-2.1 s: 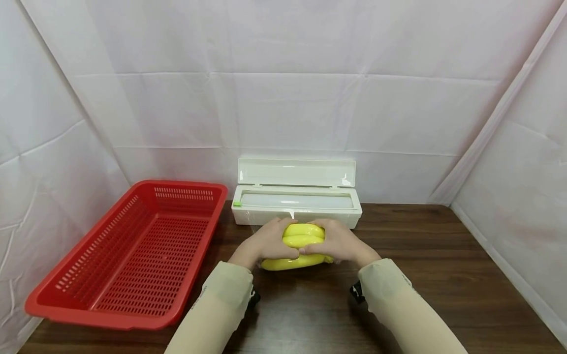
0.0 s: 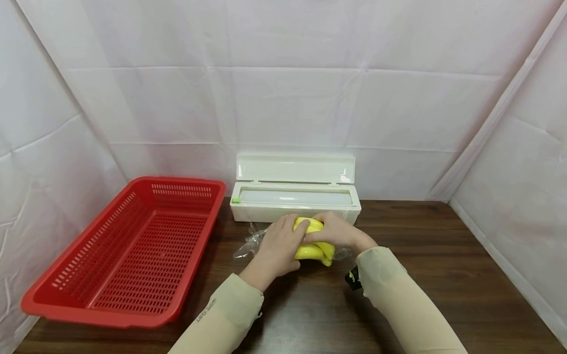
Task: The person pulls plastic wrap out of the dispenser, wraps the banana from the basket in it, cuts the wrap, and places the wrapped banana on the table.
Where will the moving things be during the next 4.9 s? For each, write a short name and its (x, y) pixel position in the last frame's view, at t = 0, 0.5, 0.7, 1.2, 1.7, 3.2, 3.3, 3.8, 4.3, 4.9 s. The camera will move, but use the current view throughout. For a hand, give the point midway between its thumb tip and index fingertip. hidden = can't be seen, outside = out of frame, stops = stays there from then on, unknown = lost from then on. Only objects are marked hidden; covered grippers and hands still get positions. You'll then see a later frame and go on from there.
bunch of yellow bananas: (304, 243) (303, 241) (303, 240) (303, 237) (303, 236) (301, 231) (301, 231) (302, 232) (301, 237) (301, 240)
left hand: (309, 240) (308, 236) (307, 235) (308, 231) (309, 228) (305, 224) (305, 224) (307, 229) stops
right hand: (312, 236) (314, 226) (319, 226) (314, 230) (314, 218) (312, 224) (312, 224) (313, 229) (312, 232) (312, 234)

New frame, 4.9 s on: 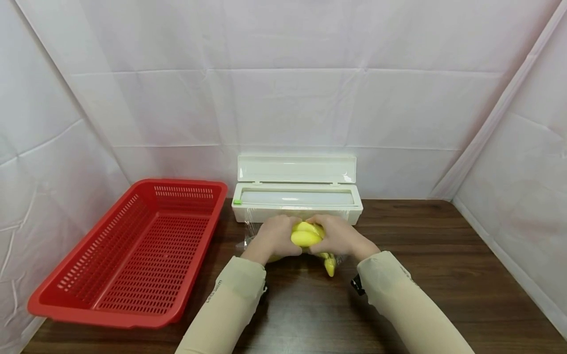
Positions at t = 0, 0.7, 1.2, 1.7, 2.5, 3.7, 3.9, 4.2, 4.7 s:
bunch of yellow bananas: (303, 240) (301, 244) (301, 246) (302, 250) (301, 245) (298, 244) (299, 244) (299, 245) (291, 246)
clear plastic wrap sheet: (297, 233) (294, 235) (294, 237) (295, 239) (295, 236) (295, 236) (296, 236) (296, 236) (285, 235)
left hand: (307, 233) (309, 236) (307, 238) (308, 240) (308, 238) (297, 224) (296, 224) (290, 220) (274, 217)
right hand: (313, 234) (313, 237) (314, 239) (314, 242) (314, 239) (311, 232) (311, 233) (310, 229) (306, 223)

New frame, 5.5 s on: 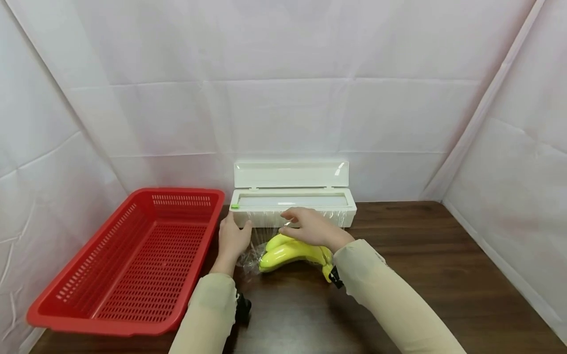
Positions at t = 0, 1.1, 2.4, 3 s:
right hand: (286, 221) (263, 217) (257, 209) unknown

